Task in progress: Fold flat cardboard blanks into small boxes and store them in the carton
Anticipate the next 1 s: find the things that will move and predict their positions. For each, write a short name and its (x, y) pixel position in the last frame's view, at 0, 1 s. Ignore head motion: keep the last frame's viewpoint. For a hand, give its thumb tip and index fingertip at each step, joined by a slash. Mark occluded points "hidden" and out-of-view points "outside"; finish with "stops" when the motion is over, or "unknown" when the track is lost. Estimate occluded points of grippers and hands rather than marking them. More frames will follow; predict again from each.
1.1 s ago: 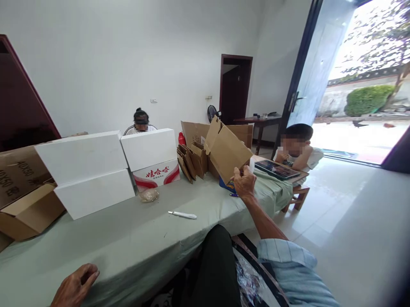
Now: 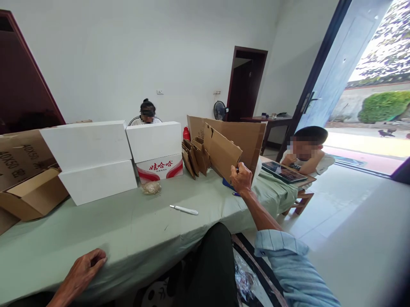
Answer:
flattened brown cardboard box: (222, 152) (210, 141)
left hand: (108, 256)/(102, 266) (114, 244)/(111, 252)
right hand: (232, 166)/(235, 171) (219, 138)/(220, 138)

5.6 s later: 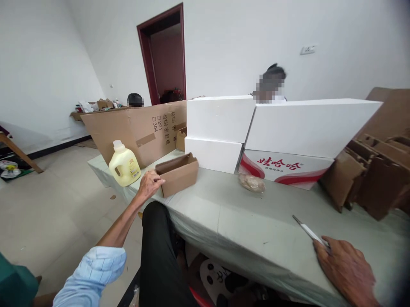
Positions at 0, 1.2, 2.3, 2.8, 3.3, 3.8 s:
small brown cardboard box: (178, 175) (234, 226) (234, 218) (232, 220) (228, 221) (227, 222)
white utility knife: (312, 234) (312, 234) (310, 236) (282, 218) (249, 225) (241, 220)
left hand: (163, 180)/(159, 186) (196, 243)/(210, 221) (204, 235)/(206, 203) (205, 236)/(198, 214) (207, 242)/(202, 216) (206, 244)/(202, 219)

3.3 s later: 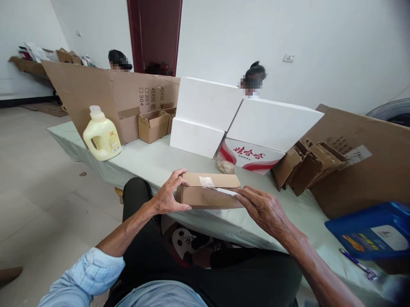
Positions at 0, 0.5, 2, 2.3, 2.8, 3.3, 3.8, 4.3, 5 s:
small brown cardboard box: (209, 191) (209, 192) (212, 191) (210, 192) (208, 189) (209, 190) (213, 191) (211, 196) (210, 209)
white utility knife: (227, 192) (222, 189) (253, 211) (261, 218) stops
left hand: (189, 208)/(188, 187) (189, 209)/(188, 190) (186, 206)/(193, 190) (185, 207)/(194, 188) (200, 189)/(202, 181) (207, 182)/(209, 186) (213, 186)/(211, 193) (203, 173)/(197, 175) (207, 182)/(207, 176)
right hand: (237, 194)/(230, 196) (232, 188)/(229, 192) (259, 208)/(258, 206) (228, 195)/(224, 186) (216, 186)/(214, 186) (215, 185)/(212, 185) (215, 184)/(213, 186) (220, 195)/(216, 196) (218, 208)/(215, 208)

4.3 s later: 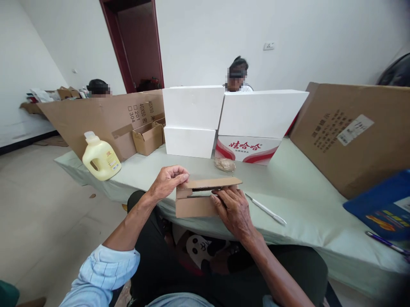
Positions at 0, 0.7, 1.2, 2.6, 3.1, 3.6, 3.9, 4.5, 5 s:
small brown cardboard box: (204, 197) (207, 211) (209, 208) (211, 205) (207, 205) (205, 205) (204, 205) (204, 209) (207, 211)
small piece of whitish tape: hidden (200, 183) (218, 160) hidden hidden hidden hidden hidden hidden
left hand: (191, 175)/(187, 179) (199, 183)/(199, 177) (215, 162)/(217, 162) (213, 164)/(213, 165) (193, 201)/(205, 202) (204, 197)/(206, 201) (202, 197)/(202, 202) (203, 200)/(200, 203) (208, 200)/(204, 203)
right hand: (213, 194)/(212, 196) (214, 207)/(212, 209) (216, 209)/(215, 213) (218, 204)/(216, 208) (213, 200)/(213, 202) (212, 200)/(210, 199) (211, 201)/(210, 200) (214, 200)/(212, 204) (219, 202)/(221, 218)

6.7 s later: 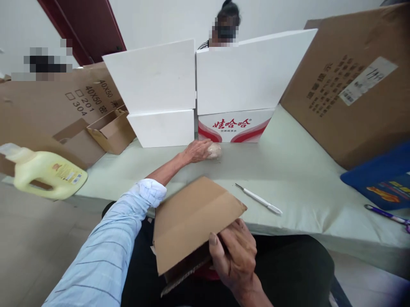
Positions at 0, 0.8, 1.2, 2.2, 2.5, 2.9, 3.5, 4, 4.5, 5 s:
small brown cardboard box: (193, 229) (152, 239) (164, 218) (153, 238) (150, 236) (162, 230) (176, 238) (178, 218) (174, 207) outside
left hand: (208, 153)/(212, 148) (147, 219)/(162, 197) (143, 232)/(162, 197) (139, 232)/(151, 196) (133, 222)/(130, 200) (142, 223)/(136, 193) (146, 256)/(142, 191) (154, 231)/(136, 182) (157, 185)/(117, 161) (156, 181)/(150, 167)
right hand: (215, 231)/(214, 243) (180, 233)/(184, 222) (207, 221)/(195, 209) (211, 203)/(214, 183) (211, 200)/(215, 182) (211, 196)/(219, 180) (220, 197)/(226, 184) (213, 205)/(229, 176) (210, 219)/(214, 219) (369, 188)/(361, 210)

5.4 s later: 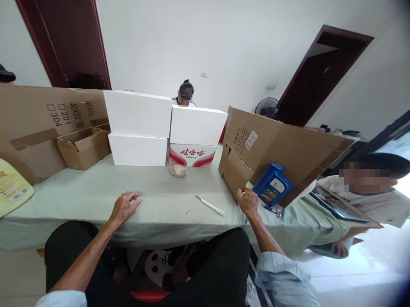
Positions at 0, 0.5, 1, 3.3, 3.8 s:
small brown cardboard box: (234, 172) (226, 154) (220, 152) (213, 157) (213, 157)
small brown cardboard box: (83, 148) (83, 148) (83, 148) (89, 142) (88, 143)
left hand: (140, 200)/(139, 199) (152, 206)/(152, 209) (153, 205)/(152, 209) (85, 148)/(76, 135) (80, 147)/(80, 147)
right hand: (239, 189)/(239, 194) (230, 169)/(228, 171) (221, 165)/(222, 165) unknown

